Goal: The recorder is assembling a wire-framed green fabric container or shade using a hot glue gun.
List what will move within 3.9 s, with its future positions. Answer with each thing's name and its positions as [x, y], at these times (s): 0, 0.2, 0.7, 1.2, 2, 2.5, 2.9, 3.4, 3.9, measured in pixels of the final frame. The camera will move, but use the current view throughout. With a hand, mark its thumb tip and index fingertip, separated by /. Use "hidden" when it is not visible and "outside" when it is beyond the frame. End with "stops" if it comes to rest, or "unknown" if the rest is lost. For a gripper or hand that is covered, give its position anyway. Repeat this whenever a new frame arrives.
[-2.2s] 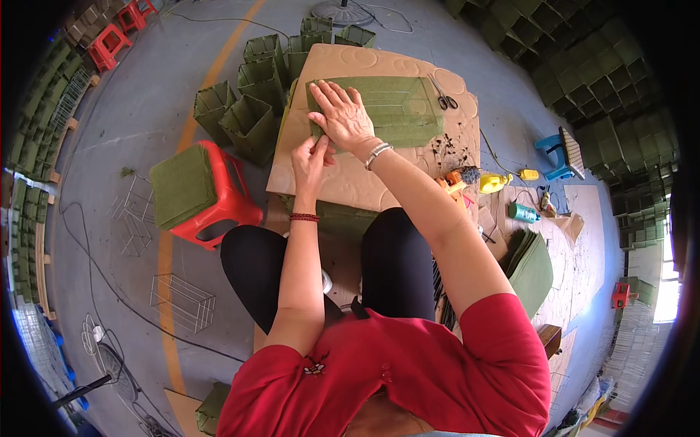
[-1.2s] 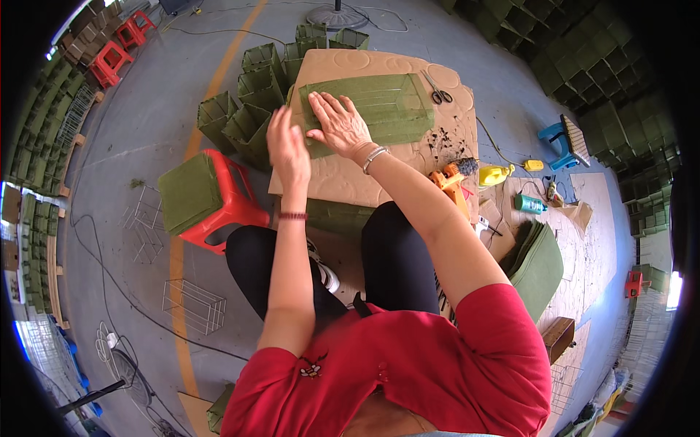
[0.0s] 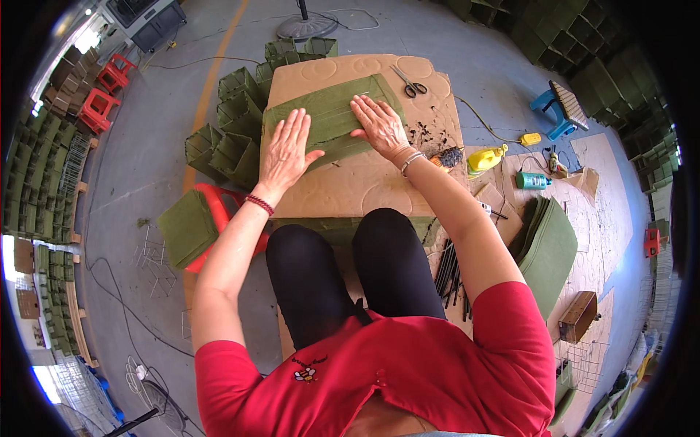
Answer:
left hand: [321, 152]/[307, 115] [326, 143]/[316, 110] [321, 145]/[317, 117] [327, 143]/[320, 117] [325, 148]/[320, 120] [320, 148]/[312, 120] [315, 150]/[310, 122] [312, 142]/[299, 114] [304, 161]/[293, 154]
right hand: [351, 134]/[354, 102] [348, 133]/[350, 102] [360, 132]/[357, 108] [363, 128]/[360, 106] [344, 144]/[343, 118] [374, 139]/[379, 111] [383, 138]/[383, 115] [386, 137]/[386, 113] [403, 147]/[401, 123]

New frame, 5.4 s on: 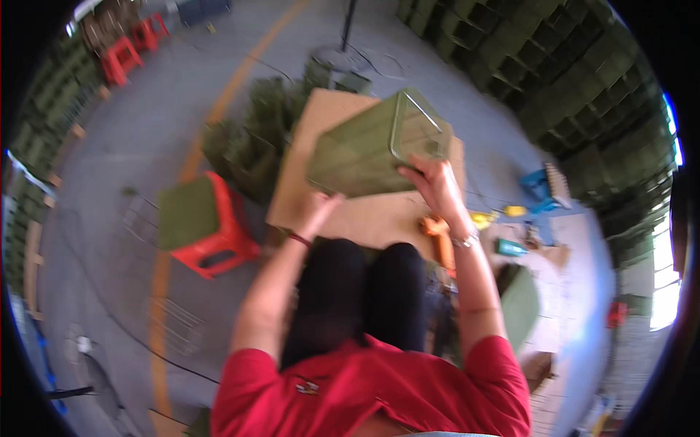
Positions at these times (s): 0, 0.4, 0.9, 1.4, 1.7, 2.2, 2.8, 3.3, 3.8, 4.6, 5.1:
green fabric-covered wire frame: [377, 145] [369, 147] [386, 162] [383, 162] [380, 157] [371, 154] [360, 156] [367, 158] [382, 171] [375, 145] [374, 153]
orange hot glue gun: [439, 235] [439, 235] [439, 235] [439, 235] [439, 235] [444, 221] [510, 237] [511, 228] [506, 213] [496, 211] [485, 225]
left hand: [341, 196]/[328, 212] [336, 193]/[330, 205] [320, 179]/[317, 178] [359, 178]/[361, 165] [411, 189]/[405, 172] [406, 177]/[396, 180] [406, 159]/[384, 158] [378, 179]/[370, 161] [350, 209]/[349, 204] [362, 172]/[357, 169] [358, 201]/[360, 190]
right hand: [402, 172]/[404, 167] [376, 194]/[366, 182] [373, 199]/[371, 180] [469, 201]/[471, 194] [431, 242]/[447, 238] [428, 244]/[450, 227] [478, 245]/[480, 229] [480, 236]/[487, 217] [490, 239]/[478, 210] [480, 226]/[471, 205] [475, 239]/[475, 223]

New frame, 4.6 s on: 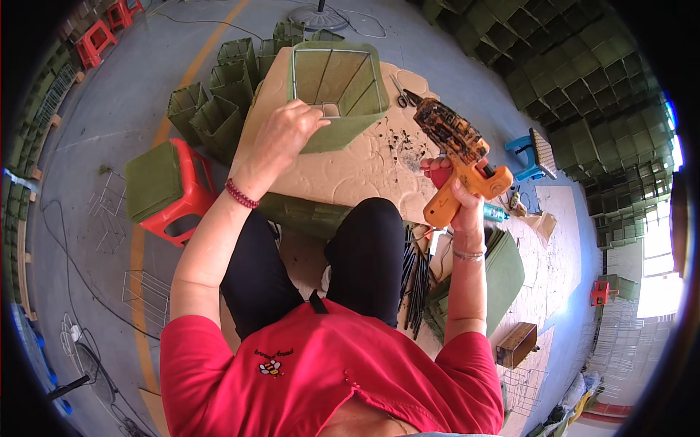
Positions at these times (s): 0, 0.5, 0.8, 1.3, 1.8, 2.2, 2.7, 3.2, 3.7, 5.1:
green fabric-covered wire frame: [335, 93] [334, 101] [338, 101] [339, 110] [340, 114] [338, 124] [337, 128] [335, 126] [335, 133] [337, 140]
orange hot glue gun: [458, 153] [454, 177] [448, 173] [416, 166] [384, 156] [351, 153] [361, 149] [371, 143] [387, 165] [380, 157]
left hand: [321, 122]/[315, 119] [316, 153]/[318, 140] [316, 152]/[319, 140] [319, 160]/[309, 154] [296, 163]/[301, 153] [288, 162]/[311, 145] [289, 163]/[310, 140] [288, 168]/[314, 129] [277, 152]/[312, 134] [277, 142]/[308, 127]
right hand: [452, 182]/[443, 160] [450, 199]/[451, 182] [452, 207]/[443, 191] [443, 223]/[431, 199] [424, 224]/[406, 203] [391, 239]/[371, 225] [389, 236]/[370, 231] [381, 230]/[369, 225] [394, 246]/[375, 237] [361, 216]/[350, 215]

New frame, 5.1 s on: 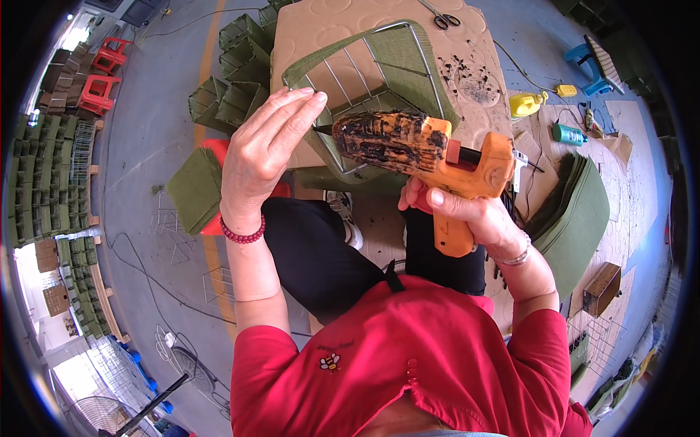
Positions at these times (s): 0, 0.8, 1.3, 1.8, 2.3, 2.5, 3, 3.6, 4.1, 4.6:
right hand: [425, 197]/[412, 189] [426, 194]/[413, 184] [425, 194]/[415, 187] [421, 192]/[414, 183] [423, 187]/[413, 182] [424, 192]/[416, 188] [412, 185]/[409, 176] [419, 184]/[412, 176] [425, 197]/[416, 187] [423, 204]/[418, 193]

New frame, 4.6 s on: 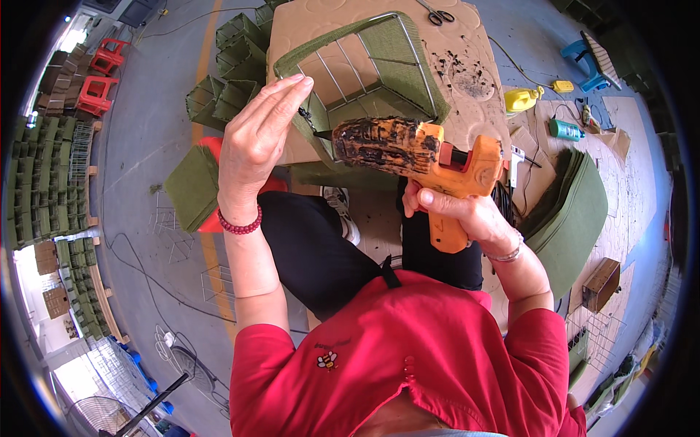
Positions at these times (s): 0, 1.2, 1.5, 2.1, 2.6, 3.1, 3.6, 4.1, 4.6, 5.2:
orange hot glue gun: [417, 160] [429, 184] [432, 181] [432, 173] [404, 139] [430, 151] [435, 186] [442, 184] [453, 183] [464, 182]
right hand: [415, 195]/[411, 184] [429, 220]/[426, 208] [431, 219]/[429, 206] [430, 210]/[429, 200] [400, 173]/[392, 154] [428, 189]/[421, 180] [436, 225]/[432, 208] [440, 224]/[438, 211] [451, 221]/[447, 207] [461, 220]/[457, 199]

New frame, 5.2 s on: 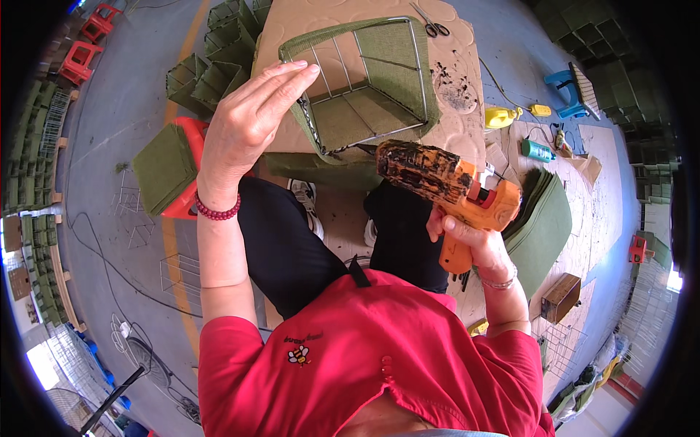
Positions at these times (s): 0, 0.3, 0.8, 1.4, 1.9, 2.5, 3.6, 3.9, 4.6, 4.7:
orange hot glue gun: [445, 186] [450, 184] [459, 183] [472, 162] [477, 158] [470, 177] [483, 177] [486, 177] [490, 174] [492, 174]
right hand: [440, 221]/[435, 202] [443, 220]/[440, 198] [453, 215]/[449, 196] [469, 191]/[468, 179] [477, 189]/[472, 174] [465, 212]/[463, 194] [478, 203]/[472, 196] [480, 204]/[474, 196] [478, 204]/[476, 187] [481, 203]/[480, 187]

